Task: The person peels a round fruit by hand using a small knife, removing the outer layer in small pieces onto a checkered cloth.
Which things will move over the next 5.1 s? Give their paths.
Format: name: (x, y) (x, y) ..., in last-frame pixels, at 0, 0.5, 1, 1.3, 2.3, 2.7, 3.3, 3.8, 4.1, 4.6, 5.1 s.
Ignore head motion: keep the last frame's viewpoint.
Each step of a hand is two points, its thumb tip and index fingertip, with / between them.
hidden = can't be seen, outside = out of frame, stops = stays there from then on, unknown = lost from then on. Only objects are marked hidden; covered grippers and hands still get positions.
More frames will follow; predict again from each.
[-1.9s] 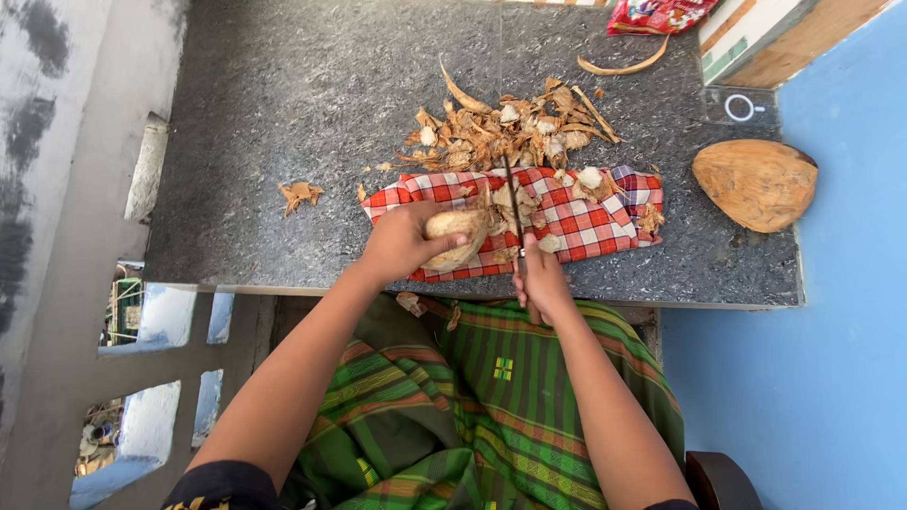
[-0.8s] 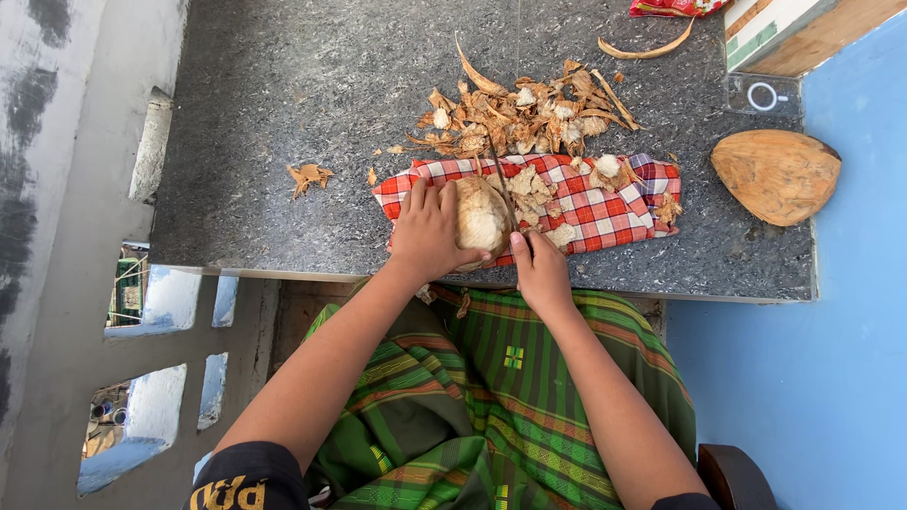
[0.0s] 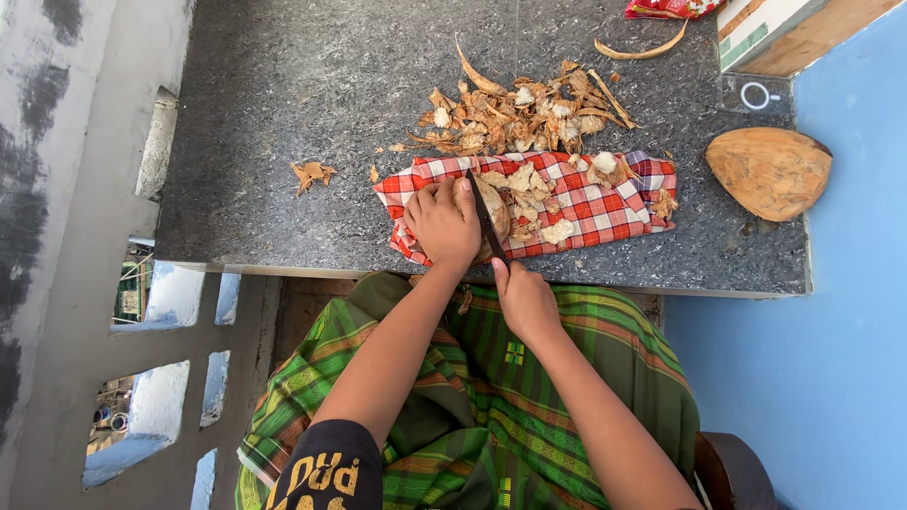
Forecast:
dark-bladed knife with wooden handle: (490, 234) (483, 212) (482, 200) (492, 222) (508, 234) (502, 247) (494, 215) (500, 221) (505, 232) (499, 246) (500, 236)
left hand: (464, 184)/(450, 179) (466, 183)/(446, 182) (475, 182)/(443, 181) (478, 185)/(444, 181) (469, 196)/(450, 182) (474, 210)/(465, 189) (485, 212)/(463, 188) (481, 214)/(463, 189) stops
right hand: (497, 259)/(509, 284) (488, 238)/(503, 260) (490, 224)/(497, 255) (497, 245)/(503, 271) (512, 258)/(520, 257) (499, 277)/(513, 262) (496, 237)/(507, 235) (503, 238)/(514, 236) (509, 254)/(517, 257) (494, 270)/(507, 267) (495, 256)/(510, 249)

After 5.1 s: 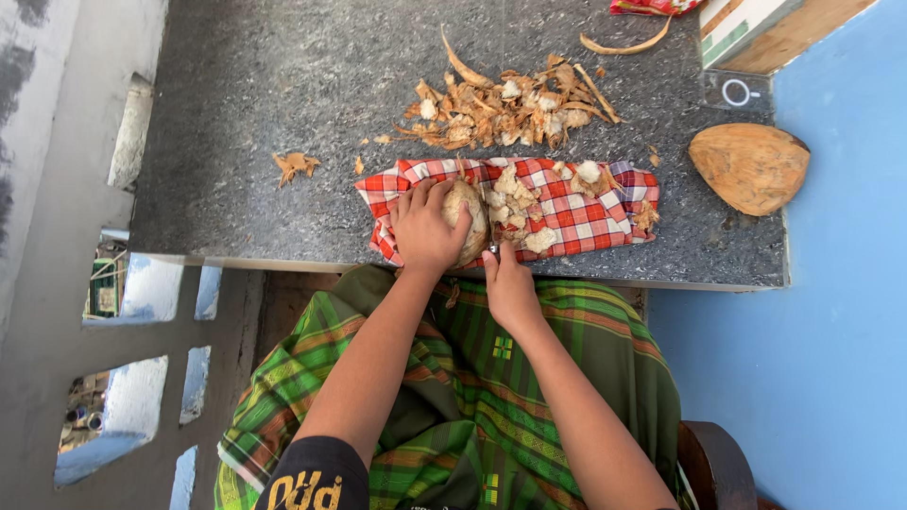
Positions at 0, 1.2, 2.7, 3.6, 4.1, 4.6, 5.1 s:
pale coconut shell half: (461, 222) (463, 228) (464, 211) (450, 183) (463, 174) (453, 188) (438, 206)
dark-bladed knife with wooden handle: (489, 231) (493, 235) (504, 216) (513, 164) (514, 166) (529, 170) (464, 202)
left hand: (464, 206)/(448, 182) (455, 285)/(462, 205) (474, 227)/(452, 191) (418, 180)/(418, 154) (420, 197)/(447, 158) (430, 221)/(464, 195) (460, 250)/(402, 167)
right hand: (484, 251)/(499, 244) (489, 251)/(509, 247) (519, 234)/(495, 255) (488, 208)/(493, 204) (499, 196)/(495, 181) (518, 189)/(510, 176) (477, 233)/(491, 248)

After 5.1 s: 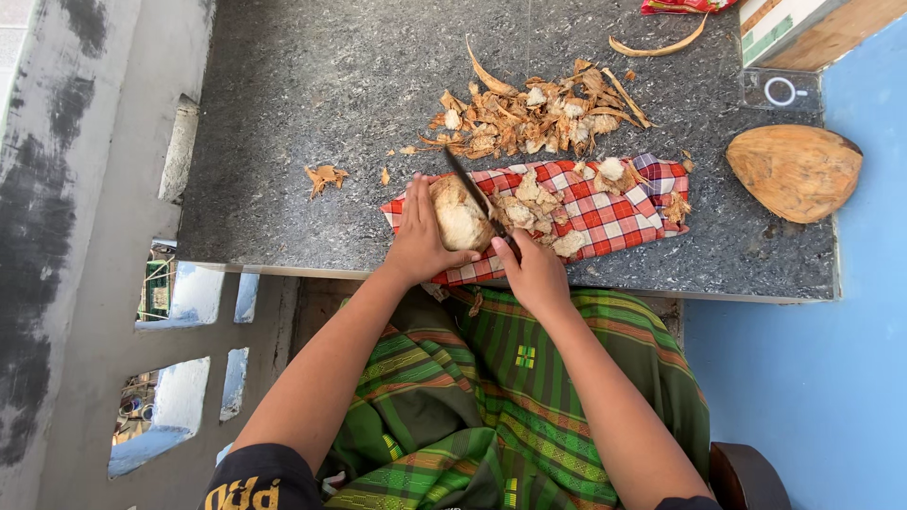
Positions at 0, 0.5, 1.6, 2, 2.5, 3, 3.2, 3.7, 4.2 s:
dark-bladed knife with wooden handle: (485, 211) (478, 230) (466, 208) (481, 225) (485, 225) (492, 224) (478, 193) (482, 194) (495, 217)
red and white checkered cloth: (547, 214) (547, 214) (547, 214) (540, 211) (536, 200) stops
left hand: (479, 259)/(424, 177) (480, 253)/(418, 186) (470, 248)/(437, 176) (476, 259)/(436, 183) (479, 260)/(437, 180) (483, 256)/(434, 180) (483, 255)/(434, 178) (486, 259)/(435, 181) (484, 260)/(441, 185)
right hand: (496, 242)/(511, 258) (494, 253)/(519, 265) (471, 235)/(489, 249) (487, 253)/(505, 270) (492, 252)/(507, 272) (497, 245)/(511, 273) (486, 216)/(498, 240) (498, 220)/(510, 252) (508, 239)/(520, 269)

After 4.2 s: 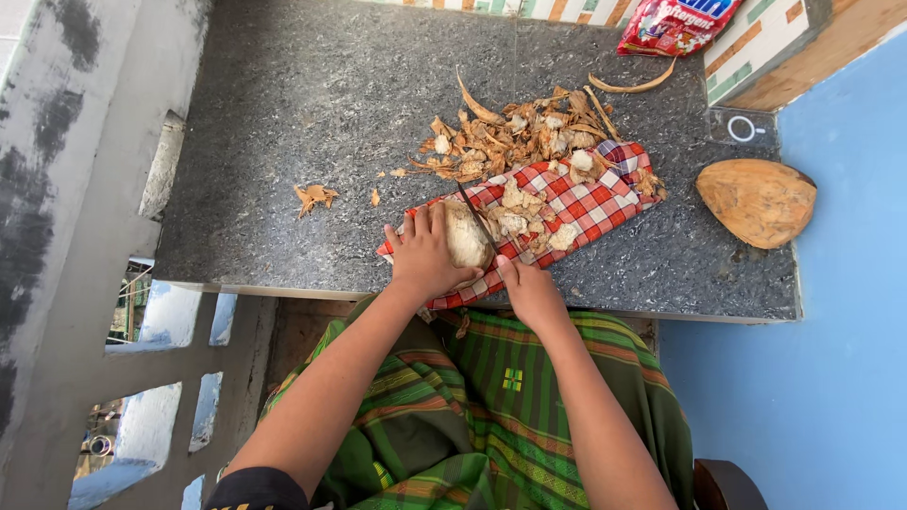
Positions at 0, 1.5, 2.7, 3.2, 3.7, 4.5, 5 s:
dark-bladed knife with wooden handle: (486, 235) (482, 216) (501, 257) (495, 243) (500, 234) (487, 237) (512, 233)
left hand: (476, 278)/(433, 203) (478, 268)/(441, 198) (479, 272)/(441, 194) (474, 281)/(456, 200) (472, 271)/(453, 191) (468, 266)/(432, 199) (488, 295)/(464, 208)
right hand: (500, 257)/(511, 286) (486, 219)/(499, 261) (504, 273)/(523, 272) (506, 258)/(514, 272) (506, 259)/(501, 270) (496, 264)/(505, 273) (517, 257)/(508, 272)

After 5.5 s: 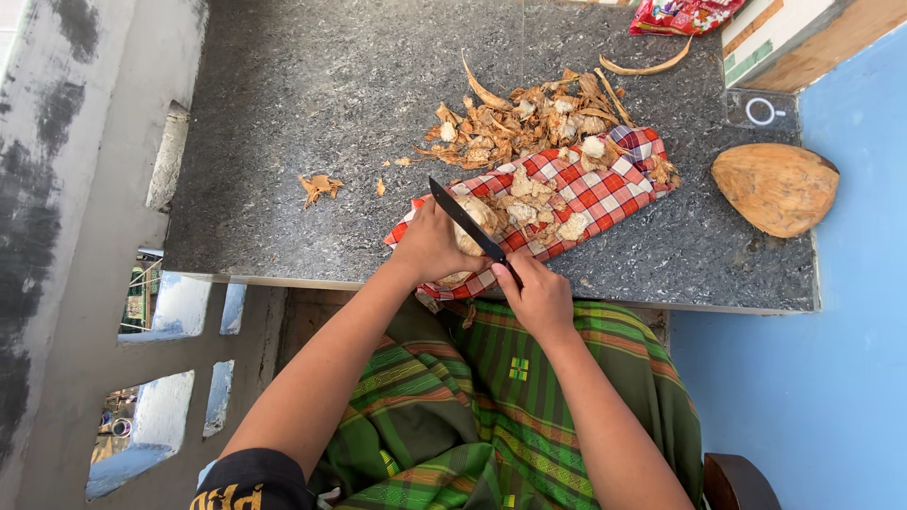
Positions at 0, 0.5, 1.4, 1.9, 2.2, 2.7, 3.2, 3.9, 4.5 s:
dark-bladed knife with wooden handle: (482, 241) (490, 235) (500, 215) (514, 234) (512, 246) (504, 249) (493, 246) (479, 216) (489, 224)
left hand: (487, 265)/(455, 197) (482, 268)/(446, 190) (476, 270)/(454, 195) (500, 281)/(463, 198) (470, 283)/(484, 196) (466, 288)/(466, 198) (486, 277)/(446, 194) (482, 279)/(447, 198) (483, 274)/(453, 198)
right hand: (496, 266)/(509, 261) (502, 259)/(515, 265) (508, 216)/(509, 249) (523, 247)/(509, 270) (516, 267)/(508, 287) (508, 270)/(510, 288) (500, 273)/(513, 288) (486, 235)/(503, 256) (501, 245)/(518, 269)

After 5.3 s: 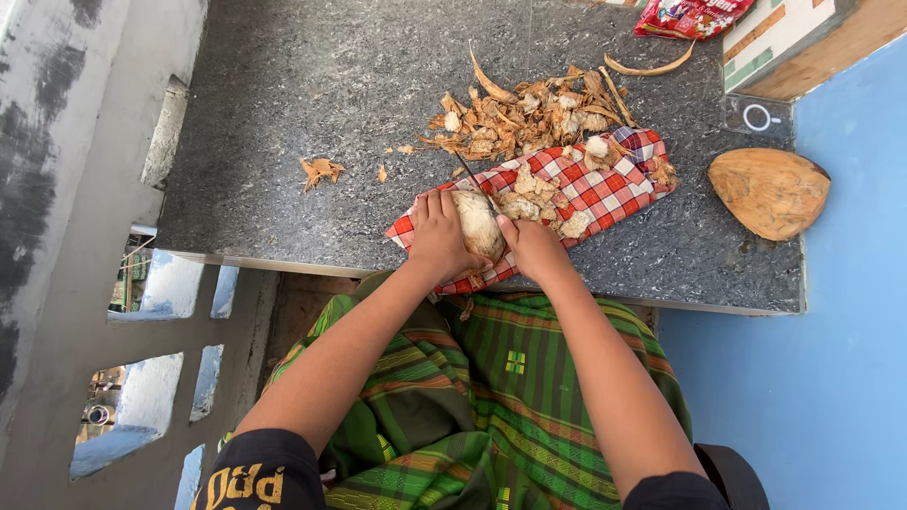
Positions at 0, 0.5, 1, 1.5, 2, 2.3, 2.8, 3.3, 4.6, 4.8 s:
pale coconut shell half: (476, 228) (479, 237) (477, 233) (478, 235) (472, 239) (474, 238) (477, 240) (478, 245) stops
dark-bladed knife with wooden handle: (488, 200) (496, 224) (491, 214) (499, 204) (506, 243) (501, 228) (507, 231) (504, 232) (492, 253) (491, 249)
left hand: (487, 268)/(443, 191) (476, 283)/(455, 194) (490, 270)/(452, 192) (488, 271)/(454, 193) (492, 238)/(455, 192) (490, 236)/(456, 192) (497, 236)/(456, 189) (491, 275)/(465, 198) (493, 244)/(458, 199) (484, 221)/(457, 198)
right hand: (502, 218)/(516, 246) (516, 246)/(522, 265) (507, 230)/(521, 261) (509, 211)/(519, 239) (521, 257)/(532, 290) (512, 235)/(524, 272) (518, 242)/(525, 279) (515, 238)/(523, 272) (499, 286)/(505, 297) (497, 276)/(505, 289)

